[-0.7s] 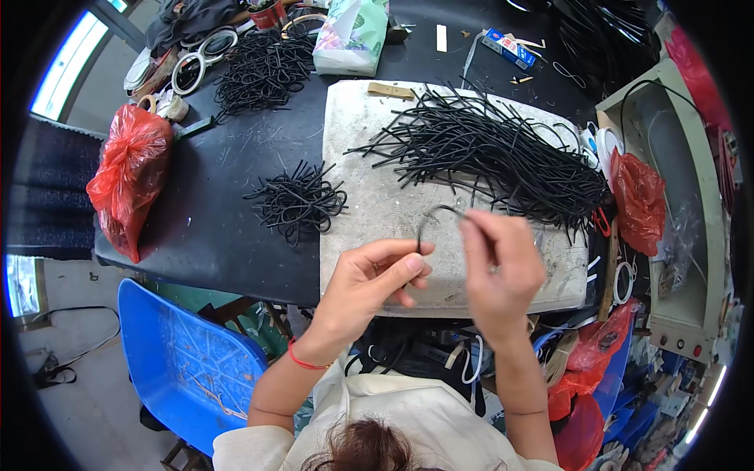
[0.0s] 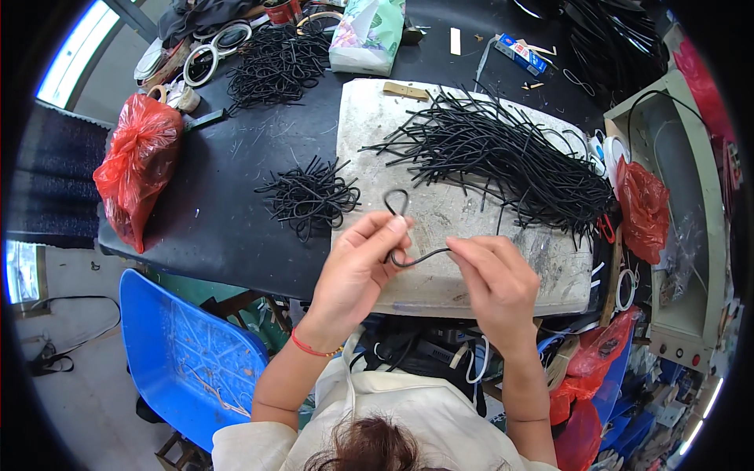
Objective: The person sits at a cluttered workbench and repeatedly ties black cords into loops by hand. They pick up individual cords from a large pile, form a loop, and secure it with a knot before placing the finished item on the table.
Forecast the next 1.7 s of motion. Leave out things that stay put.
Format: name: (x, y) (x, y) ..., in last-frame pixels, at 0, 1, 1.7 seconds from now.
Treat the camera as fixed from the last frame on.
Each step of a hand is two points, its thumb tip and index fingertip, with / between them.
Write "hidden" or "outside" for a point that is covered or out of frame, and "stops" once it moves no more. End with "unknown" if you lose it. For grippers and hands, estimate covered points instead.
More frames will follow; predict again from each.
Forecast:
black cord: (398, 235) (435, 242) (439, 237)
left hand: (396, 225)/(409, 223) (420, 257)/(429, 237) (426, 255)/(426, 239)
right hand: (457, 258)/(455, 241) (449, 274)/(441, 259) (446, 253)/(451, 256)

